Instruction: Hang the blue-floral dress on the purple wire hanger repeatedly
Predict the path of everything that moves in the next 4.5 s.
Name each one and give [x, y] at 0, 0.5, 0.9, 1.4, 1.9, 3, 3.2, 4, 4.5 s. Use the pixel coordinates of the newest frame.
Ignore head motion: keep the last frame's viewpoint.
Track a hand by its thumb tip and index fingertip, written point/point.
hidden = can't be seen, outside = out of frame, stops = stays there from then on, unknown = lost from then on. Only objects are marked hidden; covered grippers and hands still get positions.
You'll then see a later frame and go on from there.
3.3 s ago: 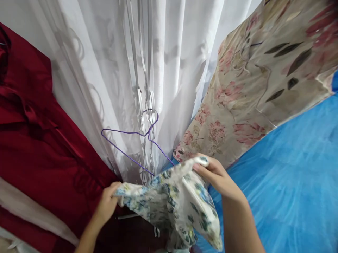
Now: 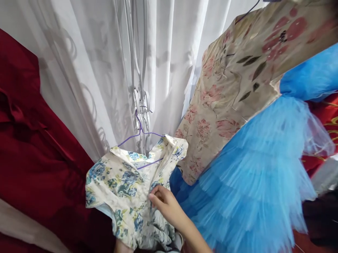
blue-floral white dress: [138, 197] [136, 185] [138, 190] [148, 182] [144, 182] [147, 188] [159, 199] [184, 186] [155, 180]
right hand: [149, 195]/[151, 198] [148, 202]/[152, 208] [150, 208]/[155, 215] [152, 193]/[151, 196] [147, 147]/[147, 154] [143, 174]/[146, 180] [151, 184]/[148, 179] [190, 146]/[191, 149] [167, 138]/[165, 140]

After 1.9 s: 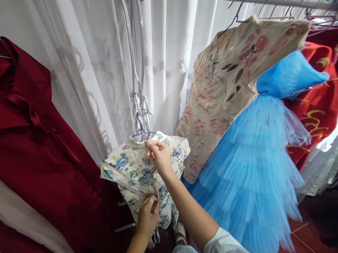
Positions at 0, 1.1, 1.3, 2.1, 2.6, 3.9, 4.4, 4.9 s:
blue-floral white dress: [147, 176] [149, 183] [161, 192] [184, 179] [157, 173] [142, 206] [122, 230] [153, 186]
purple wire hanger: [144, 136] [144, 136] [144, 136] [144, 136] [144, 136] [104, 159] [119, 201] [155, 136]
left hand: [159, 200]/[160, 202] [102, 171]/[103, 180] [131, 174]/[135, 176] [168, 192]/[166, 186] [118, 176]/[118, 175] [109, 154]/[114, 155] [149, 172]/[140, 169] [111, 173]/[123, 167]
right hand: [148, 143]/[148, 149] [146, 170]/[148, 175] [153, 178]/[151, 175] [187, 142]/[188, 146] [166, 136]/[164, 138] [168, 201]/[145, 193] [173, 187]/[171, 195] [197, 150]/[192, 151]

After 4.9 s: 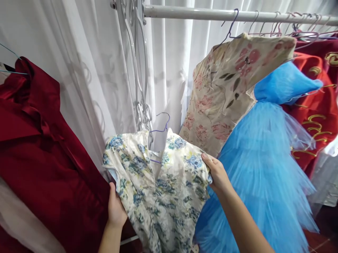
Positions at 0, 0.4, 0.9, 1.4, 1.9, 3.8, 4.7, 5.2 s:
blue-floral white dress: [158, 193] [151, 191] [144, 199] [145, 198] [150, 188] [161, 190] [177, 196] [154, 188]
purple wire hanger: [160, 143] [148, 149] [147, 150] [148, 148] stops
left hand: [116, 180]/[127, 173] [127, 203]/[123, 200] [122, 211]/[120, 207] [135, 215]/[134, 211] [154, 206]/[153, 202] [131, 169]/[133, 170] [161, 205]/[166, 201] [110, 181]/[113, 182]
right hand: [201, 155]/[196, 157] [192, 156]/[185, 157] [194, 169]/[189, 167] [151, 191]/[151, 199] [152, 203]/[155, 208] [163, 182]/[165, 181] [188, 150]/[189, 150] [173, 147]/[166, 142]

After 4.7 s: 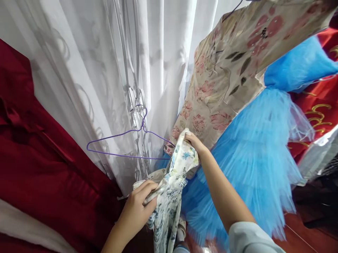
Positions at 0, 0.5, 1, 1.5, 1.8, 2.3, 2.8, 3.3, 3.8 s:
blue-floral white dress: [170, 190] [147, 182] [145, 174] [148, 189] [133, 218] [141, 207] [148, 193] [142, 186] [137, 183]
purple wire hanger: [137, 142] [137, 142] [141, 138] [155, 144] [111, 158] [139, 146] [137, 142] stops
left hand: [153, 199]/[159, 195] [99, 176]/[102, 176] [110, 141]/[104, 130] [132, 138]/[134, 138] [121, 143]/[124, 151] [153, 130]/[168, 139] unknown
right hand: [184, 142]/[185, 142] [168, 139]/[160, 133] [172, 142]/[169, 142] [195, 167]/[195, 176] [193, 238]/[169, 226] [175, 232]/[167, 236] [162, 195]/[163, 195] [151, 195]/[154, 199] [143, 207]/[147, 214]

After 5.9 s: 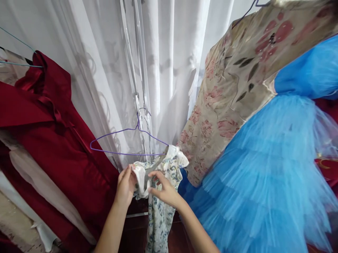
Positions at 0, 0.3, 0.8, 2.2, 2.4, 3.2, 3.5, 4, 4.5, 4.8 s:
blue-floral white dress: [160, 190] [165, 215] [170, 193] [153, 193] [152, 193] [148, 188] [146, 185] [140, 193] [149, 181] [152, 179]
purple wire hanger: [135, 140] [135, 140] [135, 140] [120, 145] [124, 145] [147, 145] stops
left hand: [132, 166]/[135, 170] [154, 179]/[157, 169] [153, 190]/[153, 187] [117, 138]/[118, 143] unknown
right hand: [150, 188]/[149, 179] [158, 192]/[157, 196] [178, 141]/[179, 143] [165, 164]/[151, 160] [160, 178]/[156, 161] [189, 150]/[183, 153] [180, 181]/[182, 179] [150, 196]/[152, 203] [153, 199]/[156, 208] [153, 175]/[157, 182]

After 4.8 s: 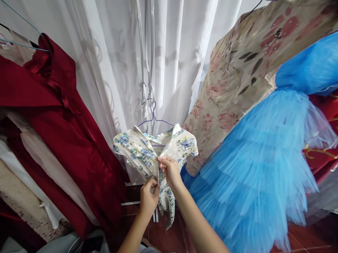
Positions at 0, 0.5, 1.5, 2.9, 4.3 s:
blue-floral white dress: [156, 163] [152, 165] [159, 161] [173, 197] [148, 161]
purple wire hanger: [155, 131] [155, 131] [155, 131] [155, 131] [151, 124]
left hand: [158, 185]/[157, 190] [160, 182]/[159, 185] [121, 147]/[120, 149] [157, 194]/[158, 194] [129, 126]/[126, 127]
right hand: [158, 159]/[161, 164] [155, 130]/[156, 133] [157, 154]/[159, 159] [184, 163]/[184, 162] [185, 131]/[182, 133]

